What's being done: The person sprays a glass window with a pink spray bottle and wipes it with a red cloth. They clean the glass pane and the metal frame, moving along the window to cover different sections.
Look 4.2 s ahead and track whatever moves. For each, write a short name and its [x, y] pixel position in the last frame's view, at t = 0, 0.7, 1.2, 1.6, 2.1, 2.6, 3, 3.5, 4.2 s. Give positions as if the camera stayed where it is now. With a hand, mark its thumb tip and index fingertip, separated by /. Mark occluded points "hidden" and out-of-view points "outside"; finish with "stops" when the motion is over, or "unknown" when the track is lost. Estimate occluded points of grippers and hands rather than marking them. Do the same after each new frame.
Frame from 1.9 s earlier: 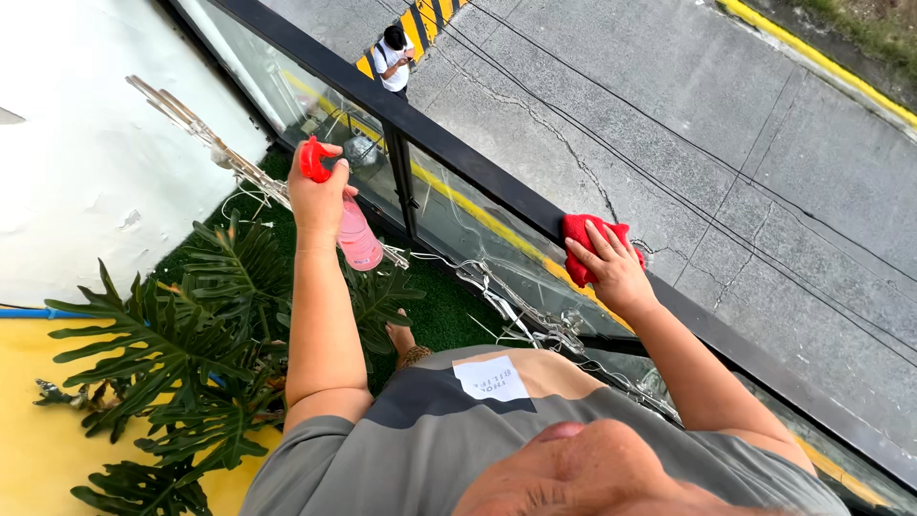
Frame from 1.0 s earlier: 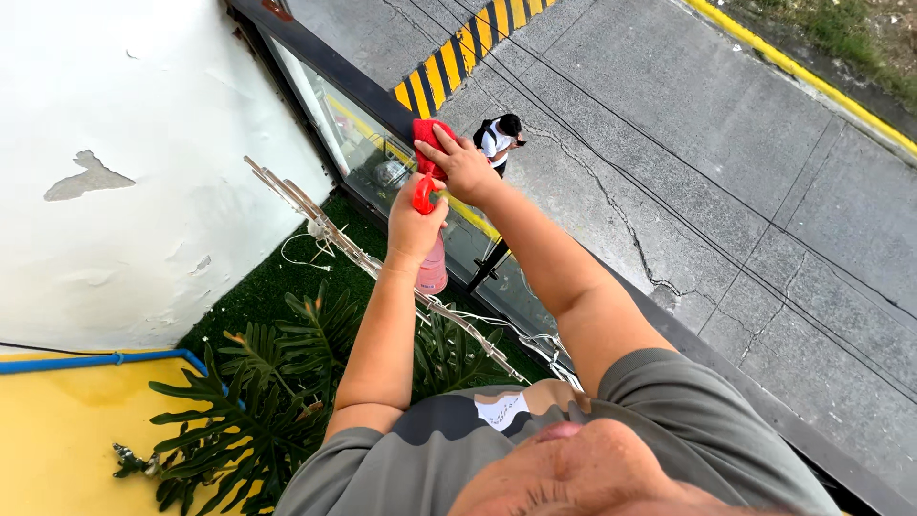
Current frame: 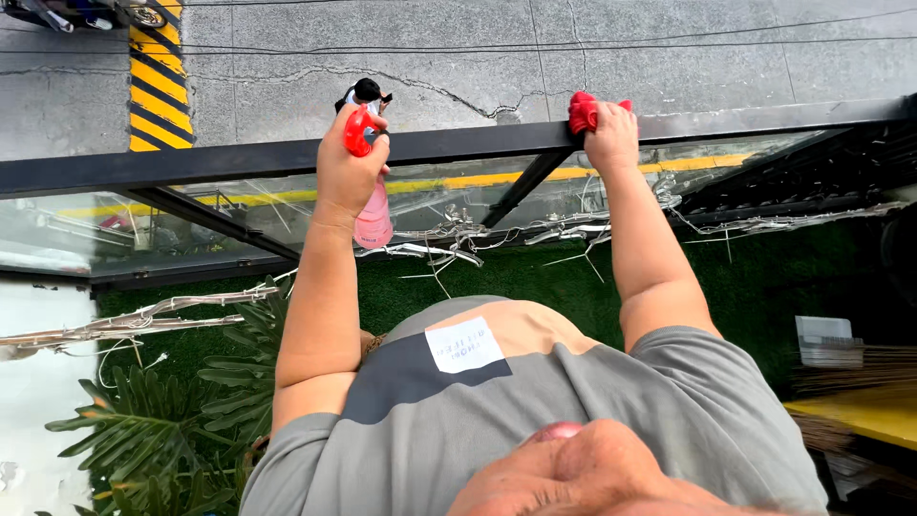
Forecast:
pink spray bottle with red trigger: [370, 186] [491, 195] [568, 198] [691, 195] [650, 214] [576, 291] [527, 369] [505, 365] [489, 180]
red cloth: [592, 113] [679, 130] [683, 131] [691, 115] [721, 104] [681, 107] [513, 126] [594, 114] [472, 69]
left hand: [385, 138]/[380, 123] [528, 158]/[527, 147] [613, 169]/[612, 157] [730, 161]/[733, 150] [666, 173]/[661, 163] [573, 246]/[561, 237] [512, 324]/[502, 321] [487, 323]/[479, 322] [485, 142]/[474, 140]
right hand: [588, 126]/[590, 101] [641, 140]/[662, 116] [660, 148]/[673, 117] [676, 145]/[679, 119] [711, 101]/[708, 102] [679, 118]/[675, 94] [515, 155]/[489, 137] [600, 130]/[584, 106] [477, 30]/[454, 50]

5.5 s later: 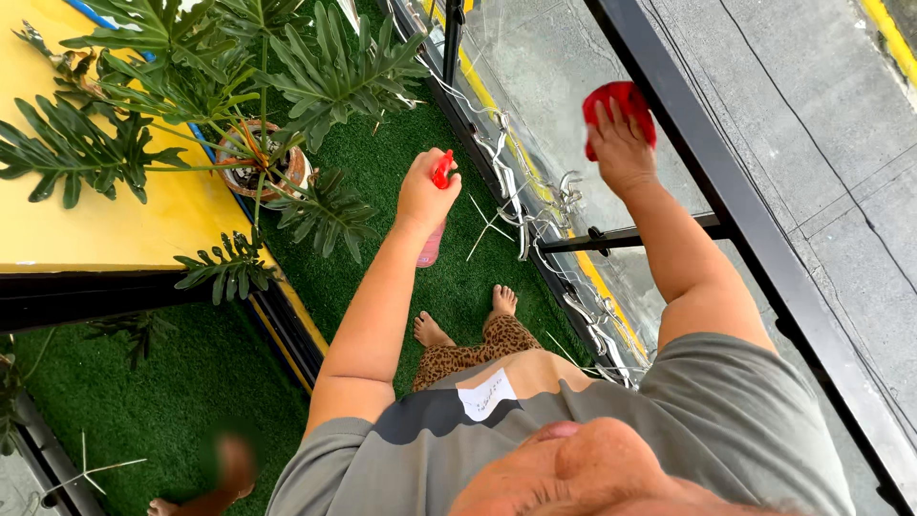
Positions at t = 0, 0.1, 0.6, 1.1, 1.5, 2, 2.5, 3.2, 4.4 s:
pink spray bottle with red trigger: [436, 221] [432, 221] [429, 177] [430, 148] [408, 136] [406, 134] [427, 195] [453, 264] [627, 425]
red cloth: [618, 118] [631, 152] [561, 24] outside [542, 55] [538, 74] [613, 109] [666, 220] [789, 388]
left hand: [457, 175]/[447, 168] [451, 178]/[444, 170] [447, 138]/[441, 130] [449, 112]/[443, 103] [428, 101]/[421, 92] [423, 101]/[417, 95] [450, 163]/[448, 155] [484, 235]/[483, 225] [663, 402]/[666, 393]
right hand: [599, 147]/[586, 124] [618, 179]/[612, 150] [527, 73]/[546, 61] outside [518, 81]/[512, 72] [519, 96]/[517, 82] [598, 128]/[588, 97] [636, 235]/[627, 223] [768, 404]/[757, 376]

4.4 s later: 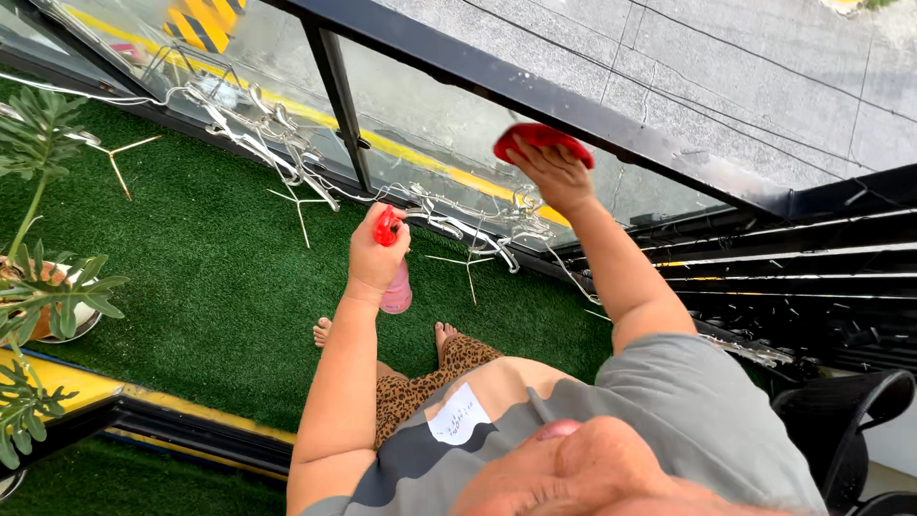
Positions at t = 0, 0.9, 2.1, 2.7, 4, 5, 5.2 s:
pink spray bottle with red trigger: [394, 269] [294, 292] outside outside outside outside outside
red cloth: [543, 143] [610, 182] [280, 42] outside outside outside outside
left hand: [409, 226]/[404, 216] [293, 241]/[280, 233] outside outside outside outside outside
right hand: [543, 171]/[513, 152] [596, 210]/[579, 205] [282, 68]/[274, 71] outside outside outside outside

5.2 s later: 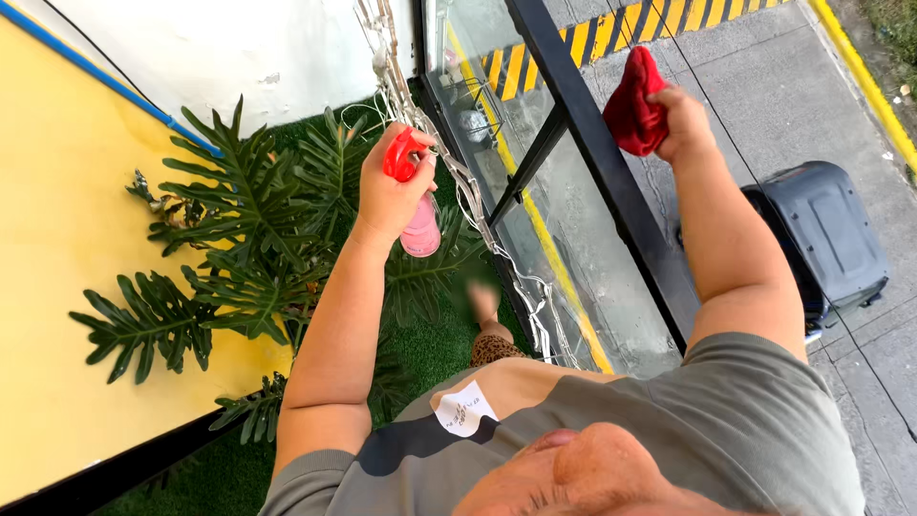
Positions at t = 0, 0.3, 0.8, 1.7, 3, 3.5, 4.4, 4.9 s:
pink spray bottle with red trigger: [414, 205] [473, 96] [511, 98] [511, 81] [507, 296] [592, 314] [609, 393] [629, 500]
red cloth: [636, 105] [556, 72] [532, 146] hidden [720, 465] [664, 279] outside outside
left hand: [433, 159]/[429, 148] [494, 45]/[491, 34] [536, 55]/[527, 42] [516, 50]/[514, 33] [520, 259]/[521, 243] [612, 275]/[620, 249] [635, 358]/[650, 338] [668, 473]/[682, 464]
right hand: [650, 91]/[644, 69] [559, 61]/[544, 50] [515, 126]/[506, 120] [566, 212]/[558, 209] [667, 316]/[646, 297] [641, 306]/[644, 262] outside/[820, 513] outside

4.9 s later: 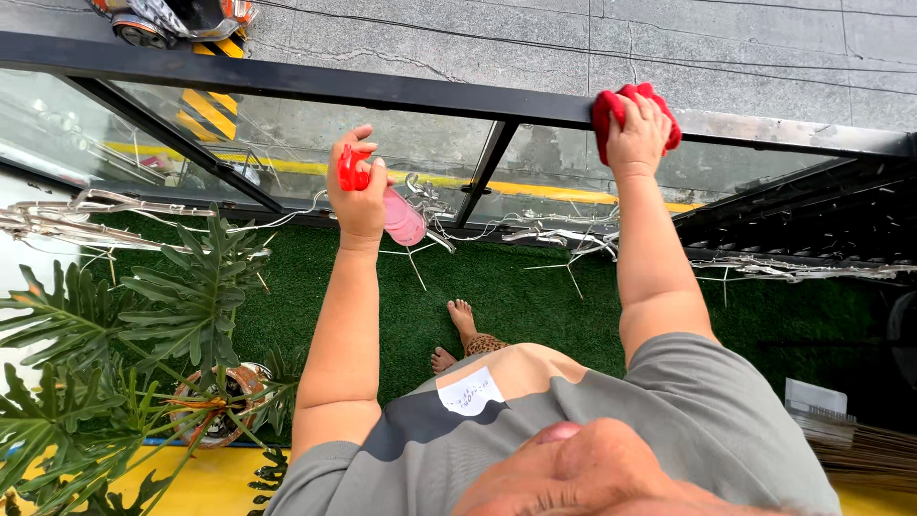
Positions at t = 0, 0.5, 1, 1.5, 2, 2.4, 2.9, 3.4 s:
pink spray bottle with red trigger: [388, 206] [433, 224] [525, 220] [586, 222] [550, 369] [523, 501] outside outside
red cloth: [633, 119] [570, 111] [814, 137] [858, 142] [493, 237] [512, 461] [477, 496] outside
left hand: [377, 162]/[368, 146] [425, 182]/[418, 165] [512, 183]/[507, 172] [572, 185]/[567, 176] [525, 335]/[517, 342] [482, 485]/[472, 507] outside outside
right hand: [610, 112]/[617, 95] [538, 142]/[538, 104] [770, 120]/[797, 104] [840, 129]/[846, 115] [500, 224]/[480, 219] [503, 465]/[471, 469] outside outside

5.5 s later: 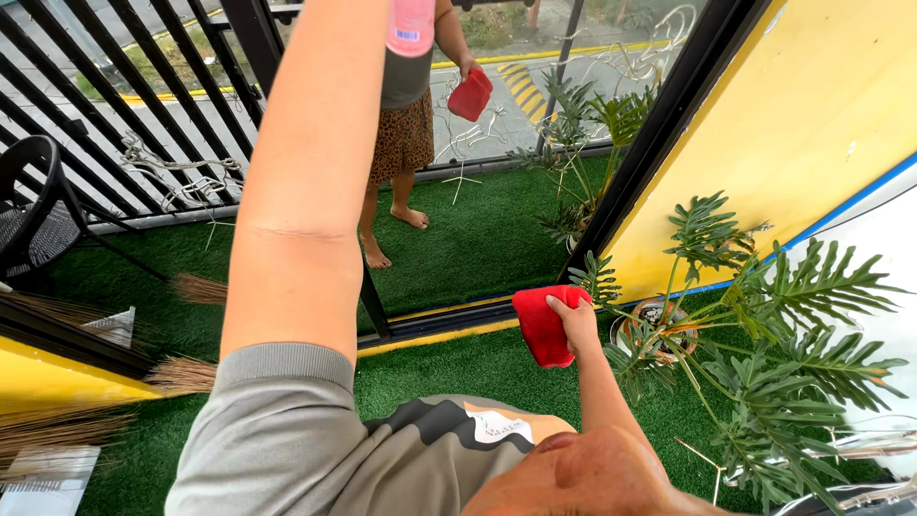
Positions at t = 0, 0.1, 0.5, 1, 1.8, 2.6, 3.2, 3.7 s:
pink spray bottle with red trigger: hidden [442, 19] [489, 26] [499, 12] [381, 97] [580, 124] [520, 142] [450, 138]
red cloth: [550, 324] [546, 324] [554, 331] [553, 333] [529, 319] [525, 283] [614, 61] [587, 95]
right hand: [549, 297]/[551, 293] [547, 299]/[548, 295] [554, 303]/[555, 299] [551, 309]/[551, 307] [523, 297]/[526, 292] [518, 267]/[519, 266] [602, 85]/[614, 34] [583, 100]/[595, 66]

